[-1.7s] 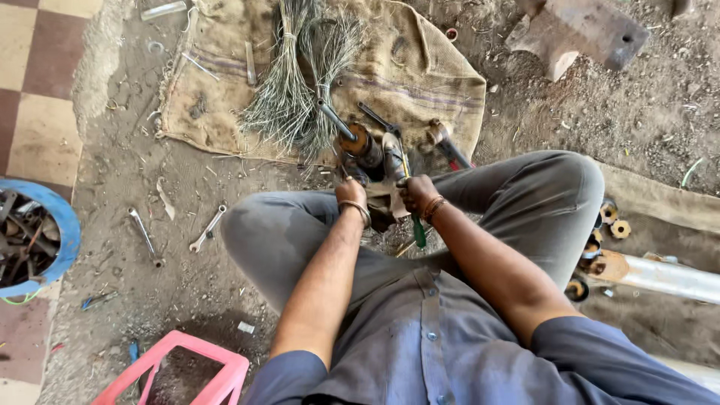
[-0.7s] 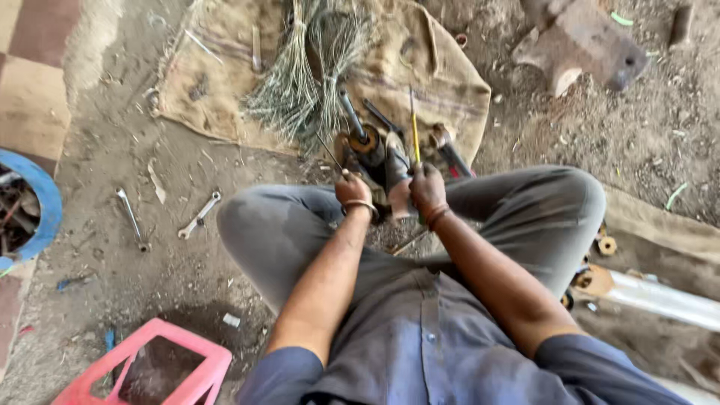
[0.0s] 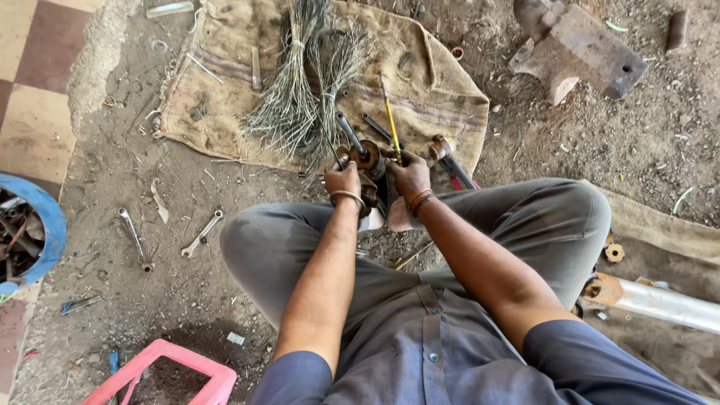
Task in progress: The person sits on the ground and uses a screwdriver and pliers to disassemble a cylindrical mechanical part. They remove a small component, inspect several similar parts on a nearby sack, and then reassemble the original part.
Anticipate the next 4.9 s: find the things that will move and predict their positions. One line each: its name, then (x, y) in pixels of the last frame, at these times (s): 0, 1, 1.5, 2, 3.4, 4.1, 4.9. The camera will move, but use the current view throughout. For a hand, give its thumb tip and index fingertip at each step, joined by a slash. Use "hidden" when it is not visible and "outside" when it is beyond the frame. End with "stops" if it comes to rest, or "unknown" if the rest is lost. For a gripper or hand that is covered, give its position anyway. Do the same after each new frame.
yellow-shaft screwdriver with green handle: (397, 146) (391, 141) (387, 137) (402, 145) (439, 203) (405, 142) (405, 142)
steel-shaft screwdriver with green handle: (339, 163) (342, 161) (342, 157) (338, 162) (395, 217) (410, 191) (400, 162)
dirty brown rag: (368, 196) (370, 192) (374, 191) (374, 198) (409, 256) (384, 171) (380, 153)
left hand: (353, 163)/(349, 161) (355, 158)/(355, 154) (357, 159)/(352, 148) (346, 166)/(353, 174) (394, 238)/(383, 216) (424, 198)/(421, 178) (408, 180)/(408, 152)
right hand: (389, 164)/(394, 158) (378, 147)/(378, 151) (376, 147)/(376, 153) (399, 158)/(396, 160) (437, 220)/(432, 202) (455, 177)/(458, 177) (453, 178)/(460, 177)

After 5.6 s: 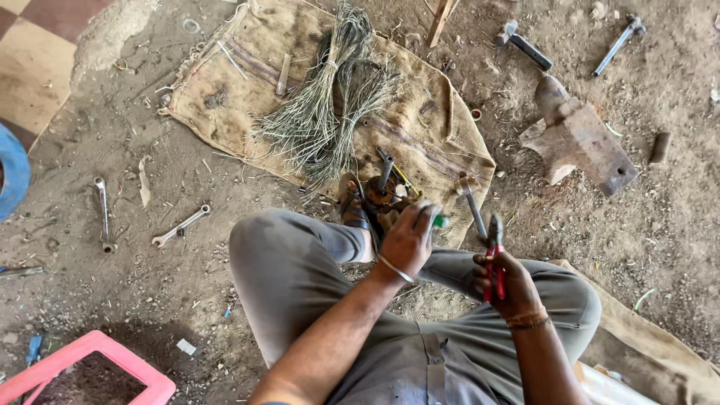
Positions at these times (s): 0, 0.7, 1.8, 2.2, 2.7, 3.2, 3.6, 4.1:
steel-shaft screwdriver with green handle: (425, 215) (423, 196) (419, 184) (393, 183) (338, 221) (419, 217) (418, 205) (397, 192)
red-handled pliers: (495, 256) (480, 212) (491, 224) (506, 262) (501, 265) (498, 261) (496, 261) (455, 227)
dirty brown rag: (393, 216) hidden hidden hidden (385, 231) (391, 219) (384, 213) hidden
left hand: (431, 223)/(435, 205) (428, 201)/(426, 182) (426, 195)/(424, 179) (405, 184)/(404, 177) (342, 202)/(354, 203) (423, 223)/(430, 207) (420, 215)/(427, 198) (401, 196)/(397, 177)
right hand: (487, 252)/(476, 237) (465, 224)/(482, 219) (478, 252)/(493, 249) (483, 282)/(492, 284) (478, 284)/(490, 287) (476, 281)/(485, 280) (475, 283)/(484, 281) (432, 235)/(452, 225)

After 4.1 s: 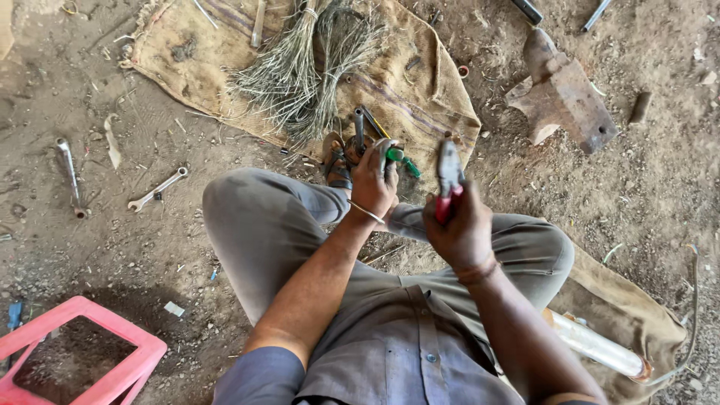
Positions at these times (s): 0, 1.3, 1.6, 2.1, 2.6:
steel-shaft screwdriver with green handle: (388, 154) (409, 185) (404, 186) (405, 176) (398, 175)
red-handled pliers: (449, 188) (473, 233) (485, 230) (465, 232) (461, 220)
dirty brown rag: hidden (378, 188) (374, 187) (368, 178) (359, 179)
left hand: (392, 158)/(389, 138) (426, 206)/(432, 191) (409, 193)/(414, 180) (407, 182)/(411, 168) (408, 185)/(404, 164)
right hand: (424, 196)/(445, 187) (454, 253)/(469, 255) (463, 251)/(478, 255) (447, 255)/(462, 255) (443, 243)/(460, 243)

